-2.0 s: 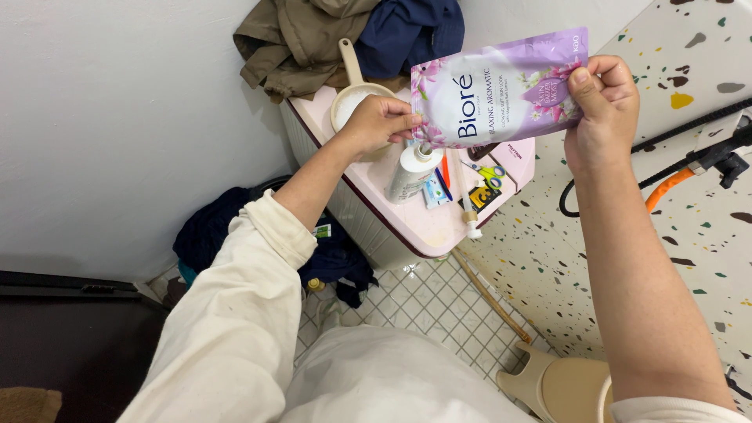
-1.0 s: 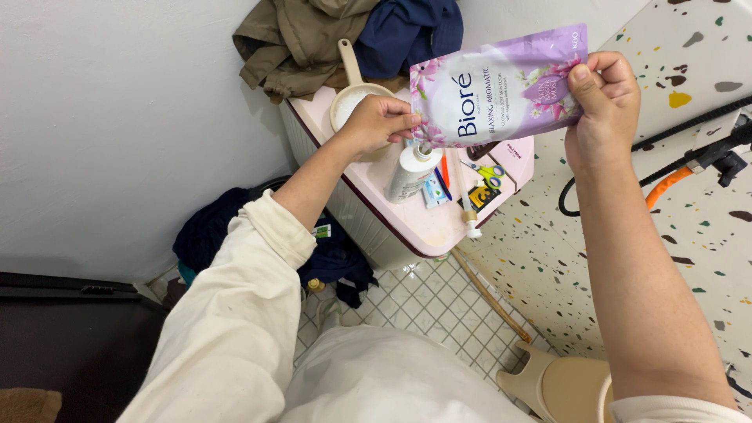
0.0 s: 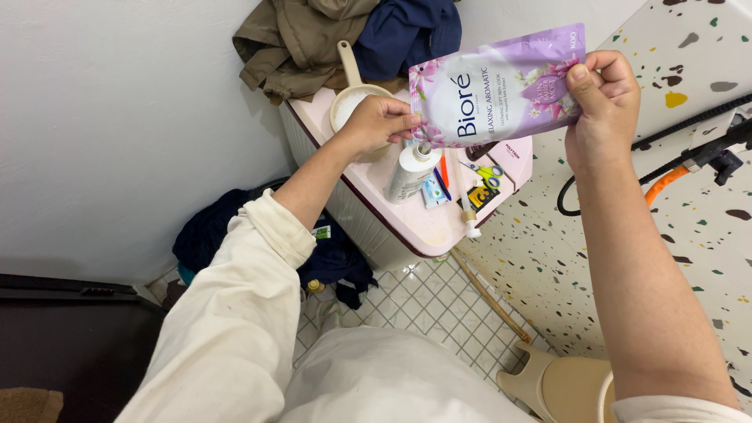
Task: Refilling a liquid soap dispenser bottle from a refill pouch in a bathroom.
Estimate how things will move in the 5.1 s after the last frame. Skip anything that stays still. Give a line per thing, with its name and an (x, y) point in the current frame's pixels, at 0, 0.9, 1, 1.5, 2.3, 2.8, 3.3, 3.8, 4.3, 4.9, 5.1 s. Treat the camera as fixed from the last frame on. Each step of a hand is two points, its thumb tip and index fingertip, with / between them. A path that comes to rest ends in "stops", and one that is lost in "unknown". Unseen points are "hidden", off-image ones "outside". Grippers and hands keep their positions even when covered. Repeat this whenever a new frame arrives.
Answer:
right hand: (575, 65)/(584, 71) (583, 62)/(592, 68) (584, 61)/(594, 67) (588, 59)/(598, 65) (586, 57)/(596, 65) stops

